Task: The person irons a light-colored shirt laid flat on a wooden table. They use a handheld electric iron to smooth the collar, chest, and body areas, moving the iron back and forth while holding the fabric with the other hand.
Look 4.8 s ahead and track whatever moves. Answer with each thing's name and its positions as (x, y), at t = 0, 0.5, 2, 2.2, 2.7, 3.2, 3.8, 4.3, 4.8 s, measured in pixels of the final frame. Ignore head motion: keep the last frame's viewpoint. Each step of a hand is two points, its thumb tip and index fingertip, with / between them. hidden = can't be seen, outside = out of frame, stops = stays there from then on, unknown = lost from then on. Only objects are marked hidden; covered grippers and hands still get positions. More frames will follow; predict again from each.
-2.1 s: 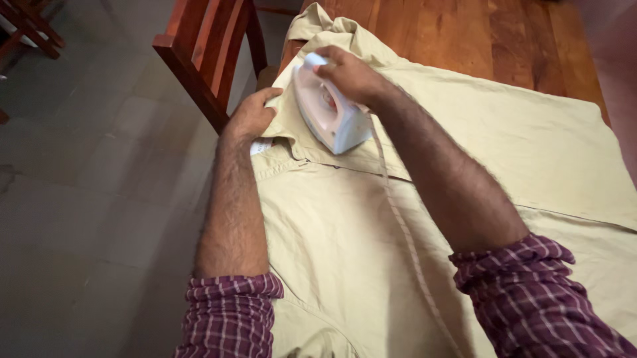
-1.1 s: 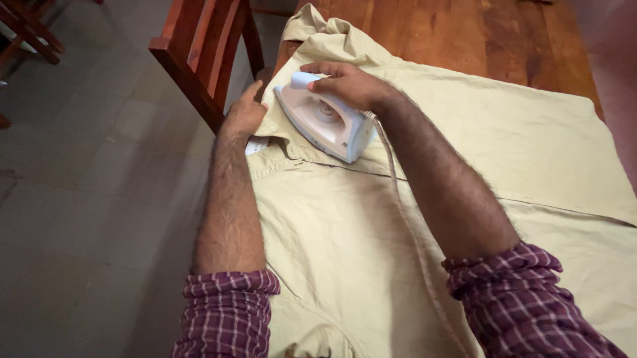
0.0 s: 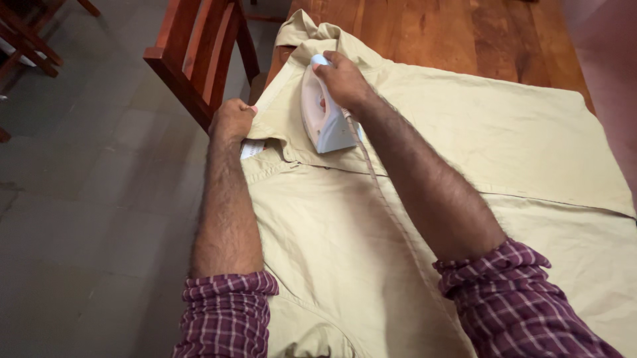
white and blue electric iron: (326, 107) (327, 112) (364, 97) (368, 87) (379, 78) (408, 86) (390, 122) (458, 126) (511, 140)
left hand: (257, 108)/(250, 112) (309, 70)/(298, 59) (328, 95)/(318, 93) (325, 97)/(316, 93) (346, 123)/(311, 92) (342, 123)/(309, 91) (355, 131)/(340, 102) (356, 127)/(327, 99) (381, 115)/(361, 79)
right hand: (317, 66)/(325, 53) (311, 68)/(318, 54) (369, 55)/(363, 44) (386, 46)/(382, 32) (415, 41)/(407, 28) (440, 46)/(427, 42) (386, 89)/(388, 72) (461, 94)/(459, 81) (518, 116)/(519, 97)

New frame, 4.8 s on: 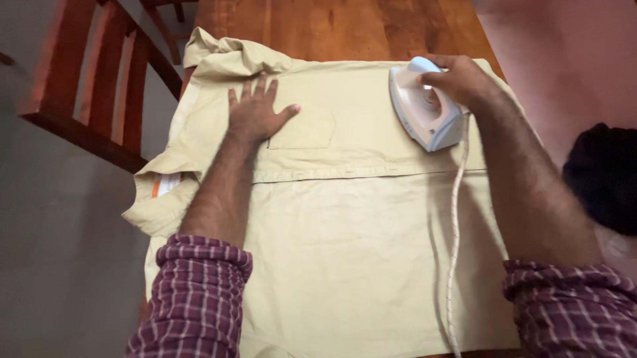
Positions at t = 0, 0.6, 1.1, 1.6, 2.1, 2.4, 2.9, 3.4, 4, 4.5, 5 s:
white and blue electric iron: (425, 105) (493, 103) (412, 91) (267, 119) (267, 98) (268, 87) (262, 95) (237, 92) (239, 91) (240, 91) (245, 96)
left hand: (299, 110)/(273, 78) (275, 97)/(236, 76) (322, 158)/(292, 131) (310, 176)/(280, 148) (314, 180)/(283, 149) (316, 181)/(284, 147) (316, 180)/(284, 148) (316, 182)/(284, 153) (316, 183)/(286, 152) (316, 184)/(284, 153) (309, 177)/(276, 142)
right hand: (423, 82)/(422, 62) (494, 73)/(499, 66) (406, 79)/(411, 61) (247, 114)/(254, 94) (245, 86)/(255, 67) (245, 71)/(264, 57) (239, 87)/(248, 67) (211, 78)/(228, 62) (212, 77)/(230, 60) (215, 80)/(231, 62) (226, 86)/(237, 64)

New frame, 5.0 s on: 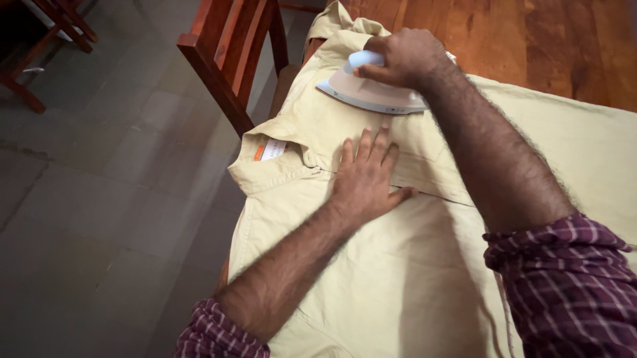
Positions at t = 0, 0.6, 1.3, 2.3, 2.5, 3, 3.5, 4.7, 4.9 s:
white and blue electric iron: (369, 87) (386, 73) (419, 95) (395, 93) (400, 87) (373, 91) (373, 92) (356, 104) (357, 107)
pale yellow collared shirt: (430, 209) (430, 209) (430, 209) (430, 209) (430, 209) (430, 209) (430, 209) (406, 204) (408, 204)
left hand: (416, 192)/(389, 145) (415, 192)/(389, 142) (410, 192)/(388, 142) (412, 191)/(389, 139) (413, 191)/(390, 141) (413, 189)/(389, 139) (413, 190)/(389, 140) (297, 79)/(300, 72) (305, 93)/(308, 68)
right hand: (358, 74)/(373, 53) (371, 52)/(387, 33) (406, 74)/(425, 61) (379, 74)/(399, 59) (383, 63)/(406, 52) (354, 74)/(372, 56) (357, 76)/(371, 56) (340, 95)/(353, 76) (346, 99)/(355, 81)

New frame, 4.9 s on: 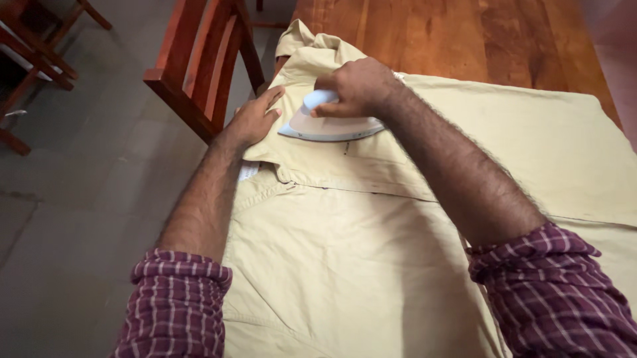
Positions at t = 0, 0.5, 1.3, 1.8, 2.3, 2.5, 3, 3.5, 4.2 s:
white and blue electric iron: (329, 120) (331, 123) (386, 157) (425, 160) (461, 154) (463, 149) (395, 144) (428, 145) (526, 155)
left hand: (280, 110)/(281, 86) (281, 110)/(288, 92) (311, 125)/(292, 101) (315, 131)/(293, 100) (273, 109)/(253, 76) (310, 90)/(301, 75) (344, 127)/(336, 102) (344, 124)/(327, 97) (336, 122)/(311, 95)
right hand: (317, 114)/(325, 95) (318, 118)/(326, 96) (375, 153)/(384, 134) (414, 155)/(425, 137) (446, 141)/(463, 126) (452, 124)/(463, 107) (390, 111)/(389, 84) (432, 114)/(435, 86) (539, 125)/(544, 98)

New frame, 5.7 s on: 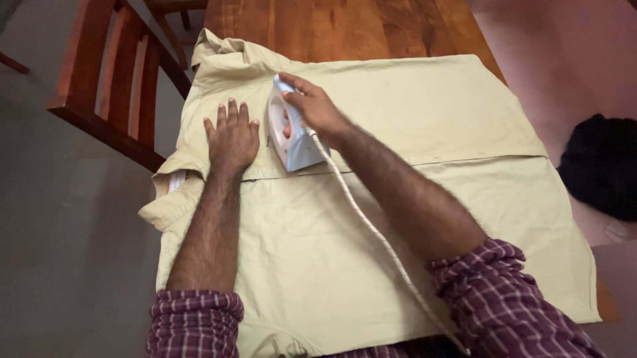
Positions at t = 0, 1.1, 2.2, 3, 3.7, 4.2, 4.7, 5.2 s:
white and blue electric iron: (294, 127) (437, 121) (516, 112) (317, 108) (427, 79) (480, 77) (431, 87) (357, 121)
left hand: (256, 122)/(241, 103) (256, 123)/(237, 102) (254, 118)/(222, 103) (251, 120)/(223, 103) (250, 120)/(222, 104) (251, 120)/(224, 103) (257, 119)/(226, 104) (284, 127)/(256, 104)
right hand: (286, 95)/(278, 76) (452, 89)/(440, 76) (542, 77)/(531, 65) (310, 78)/(302, 67) (438, 46)/(432, 37) (497, 45)/(489, 40) (447, 58)/(437, 45) (358, 91)/(356, 75)

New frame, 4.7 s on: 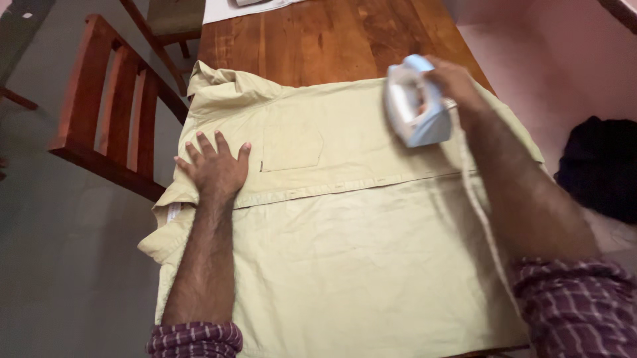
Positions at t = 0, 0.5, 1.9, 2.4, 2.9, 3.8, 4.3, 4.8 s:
white and blue electric iron: (416, 102) (344, 141) (489, 122) (353, 144) (427, 130) (499, 122) (406, 128) (346, 144)
left hand: (246, 145)/(215, 132) (273, 151)/(245, 130) (272, 153)/(244, 132) stops
right hand: (429, 74)/(418, 62) (343, 112)/(340, 96) (508, 95)/(500, 83) (358, 121)/(349, 100) (441, 101)/(430, 86) (522, 98)/(511, 81) (414, 107)/(408, 82) (344, 124)/(335, 104)

